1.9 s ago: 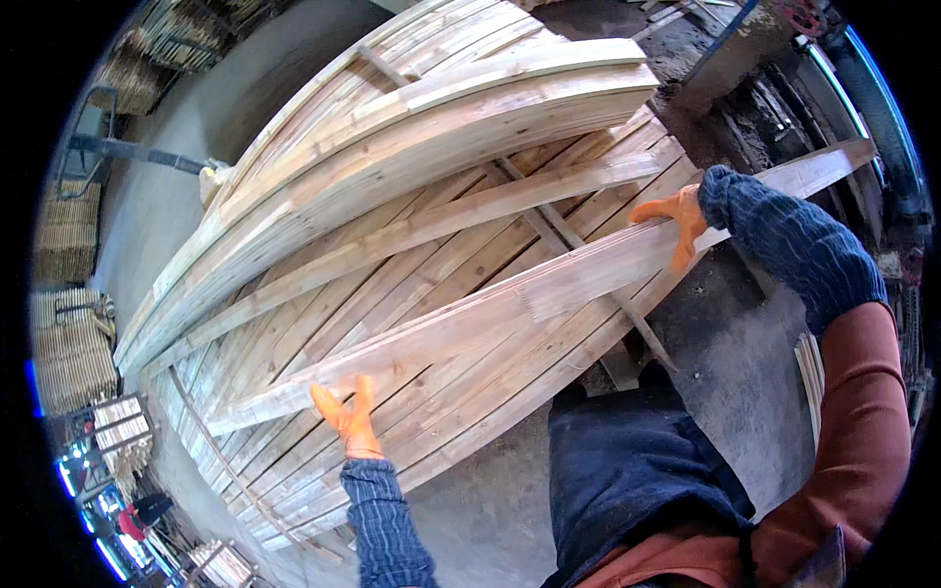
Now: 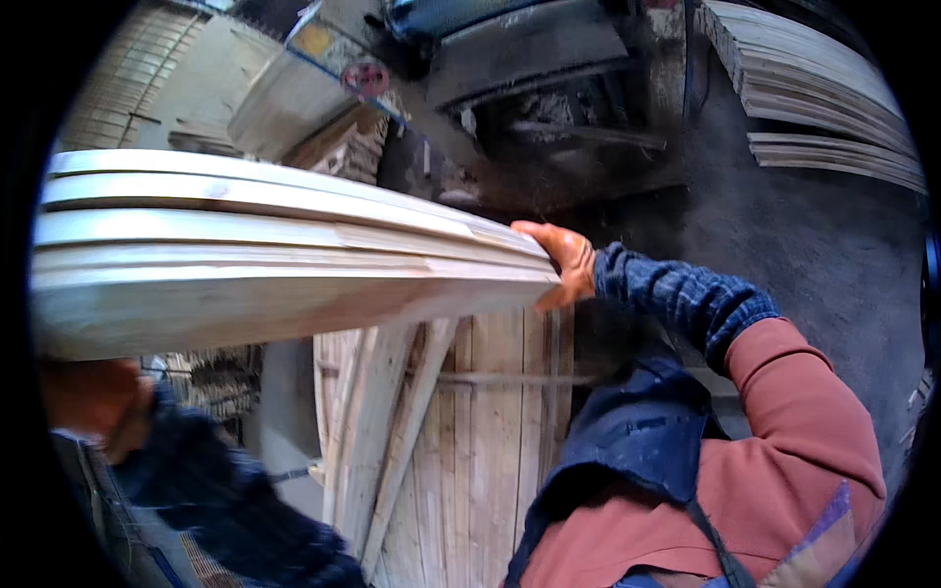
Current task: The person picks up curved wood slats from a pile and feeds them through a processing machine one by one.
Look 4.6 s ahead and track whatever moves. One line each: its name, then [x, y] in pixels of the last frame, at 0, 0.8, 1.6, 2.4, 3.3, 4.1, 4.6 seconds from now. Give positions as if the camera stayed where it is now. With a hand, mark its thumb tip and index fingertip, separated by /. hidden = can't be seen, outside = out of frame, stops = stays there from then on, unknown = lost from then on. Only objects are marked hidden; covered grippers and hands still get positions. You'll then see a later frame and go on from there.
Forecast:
bundle of pale wood slats: [301, 250] [316, 467] [550, 449] [508, 255] [514, 334] [494, 326] [485, 279]
right hand: [543, 313]/[490, 247] [551, 362]/[506, 311] [594, 443]/[463, 450] [540, 216]/[474, 237] [543, 241]/[492, 267] [529, 270]/[474, 294] [531, 194]/[474, 214]

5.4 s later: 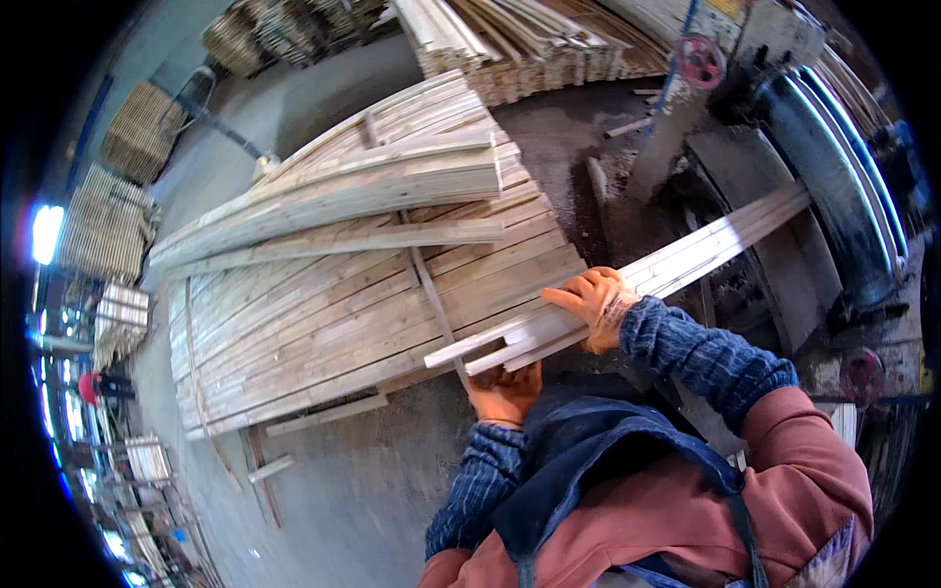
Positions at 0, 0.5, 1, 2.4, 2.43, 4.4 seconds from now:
bundle of pale wood slats: [654, 275] [700, 270] [725, 219] hidden hidden hidden
bundle of pale wood slats: [338, 245] [338, 245] [338, 245] [319, 282] [317, 280] [388, 284]
left hand: [478, 362]/[502, 344] [436, 389]/[460, 371] [423, 330]/[439, 322] [409, 303]/[428, 298] [408, 302]/[427, 297] [427, 321]/[427, 339]
right hand: [595, 342]/[548, 288] [704, 303]/[678, 257] [509, 252]/[514, 231] [430, 174]/[436, 148] [427, 185]/[434, 160] [619, 270]/[611, 236]

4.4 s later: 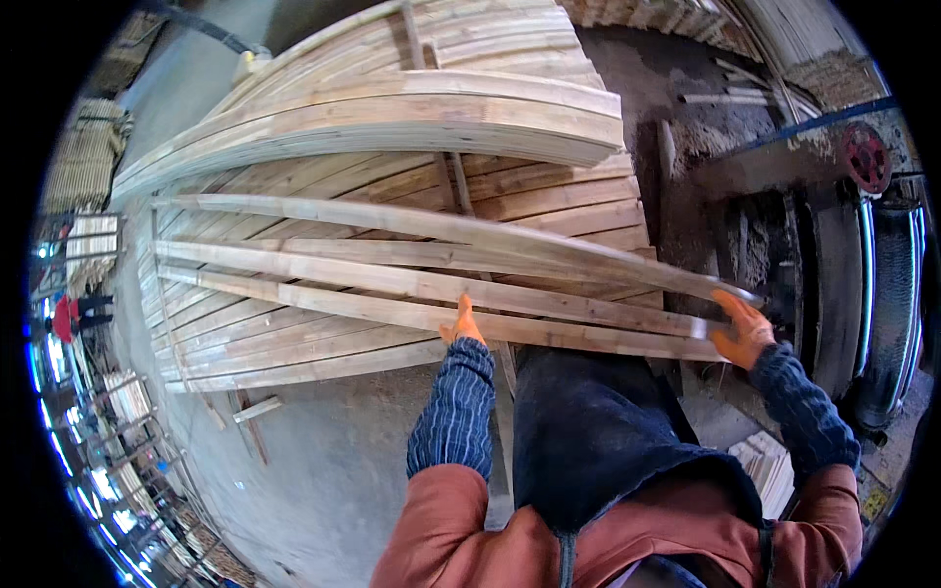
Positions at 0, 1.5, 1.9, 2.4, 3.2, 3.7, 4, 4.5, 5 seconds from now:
bundle of pale wood slats: [434, 287] [384, 296] [374, 273] [405, 264] [454, 265] [428, 267] [404, 295] [352, 334] [546, 327]
left hand: [458, 299]/[450, 310] [433, 328]/[423, 331] [382, 304]/[375, 305] [386, 313]/[383, 310] [444, 290]/[453, 289] [455, 298]/[451, 302] [426, 328]/[441, 315] [475, 357]/[478, 336] [420, 339]/[413, 270]
right hand: [719, 337]/[720, 291] [603, 287]/[588, 241] [591, 307]/[576, 258] [596, 326]/[574, 276] [557, 279]/[561, 270] [556, 303]/[549, 285] [552, 345]/[545, 318] [556, 401]/[526, 324] [665, 373]/[634, 327]

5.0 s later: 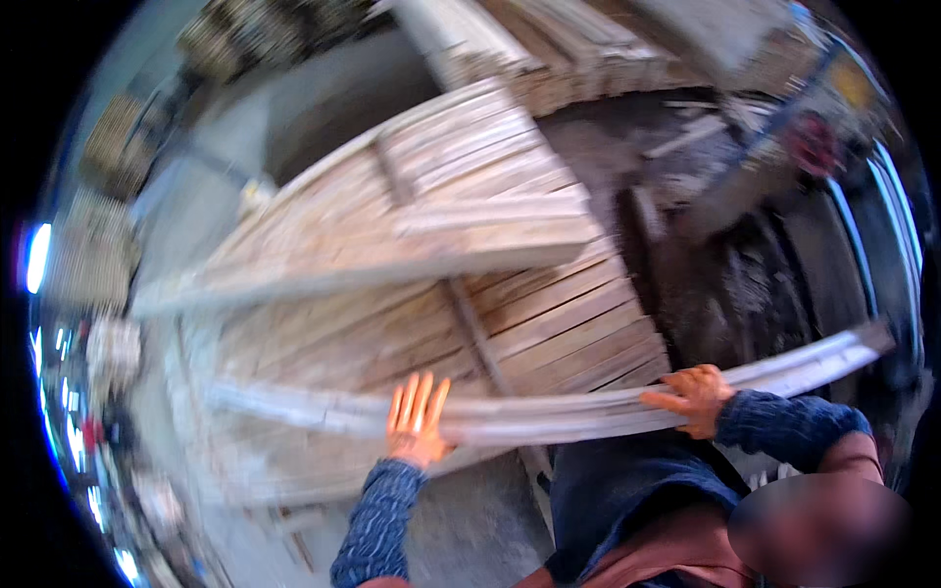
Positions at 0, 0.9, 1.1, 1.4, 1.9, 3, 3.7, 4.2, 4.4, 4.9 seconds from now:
bundle of pale wood slats: [551, 417] [762, 390] [774, 377] [777, 383] [771, 378] [674, 428] [719, 390] [821, 310] stops
left hand: [458, 440]/[444, 384] [498, 485]/[501, 432] [579, 462]/[587, 415] [655, 453]/[660, 408] [541, 505]/[534, 470] [580, 494]/[566, 449] [631, 483]/[619, 434] [700, 399]/[684, 366] [601, 391]/[592, 368] [405, 243]/[422, 262]
right hand: [679, 428]/[642, 396] [752, 395]/[749, 380] [786, 370]/[787, 333] [747, 399]/[746, 386] [801, 346]/[788, 319] [790, 359]/[776, 323] [792, 358]/[775, 306] [694, 301]/[684, 268] [608, 272]/[606, 239] [583, 230]/[586, 223]

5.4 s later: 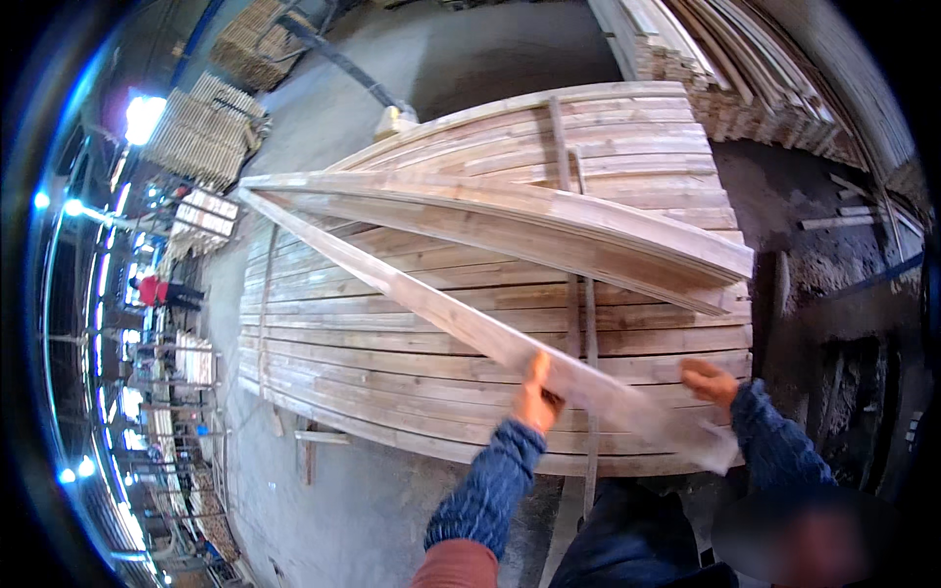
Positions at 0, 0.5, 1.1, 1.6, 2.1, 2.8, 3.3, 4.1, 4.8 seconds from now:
bundle of pale wood slats: [493, 338] [477, 378] [628, 446] [755, 516] [789, 494] [697, 495] [668, 481] [728, 473] [805, 512]
left hand: [536, 354]/[552, 353] [661, 544]/[669, 527] [521, 423]/[547, 377] [525, 487]/[537, 445] [676, 529]/[696, 501] [598, 561]/[603, 521] [734, 556]/[768, 510] [691, 564]/[720, 518] outside/[747, 551]
right hand: [684, 375]/[680, 366] [603, 496]/[592, 439] [754, 548]/[763, 500] [784, 544]/[804, 511] [801, 529]/[822, 507] [853, 503]/[869, 460] [790, 528]/[786, 505] [813, 522]/[821, 487] [810, 468]/[822, 410]

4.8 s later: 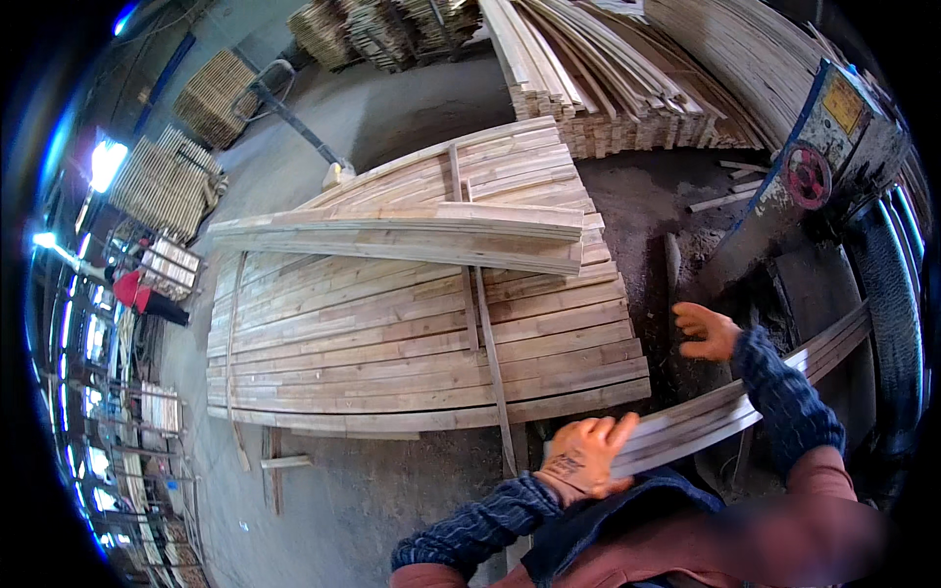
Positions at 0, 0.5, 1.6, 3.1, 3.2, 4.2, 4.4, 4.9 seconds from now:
bundle of pale wood slats: [720, 412] [805, 374] hidden hidden hidden hidden hidden hidden
bundle of pale wood slats: hidden [433, 216] [387, 320] [562, 398] [566, 398] [661, 413] [620, 428] [596, 451]
left hand: [630, 475]/[628, 416] [518, 449]/[514, 436] [395, 312]/[410, 315] [439, 385]/[451, 353] [444, 386]/[456, 352] [613, 452]/[613, 394] [531, 470]/[524, 412] [549, 486]/[537, 438]
right hand: [684, 352]/[679, 307] [592, 277]/[609, 238] [573, 393]/[570, 373] [658, 429]/[634, 380] [659, 432]/[640, 385] [731, 420]/[710, 379] [767, 412]/[753, 370] [755, 421]/[741, 387]

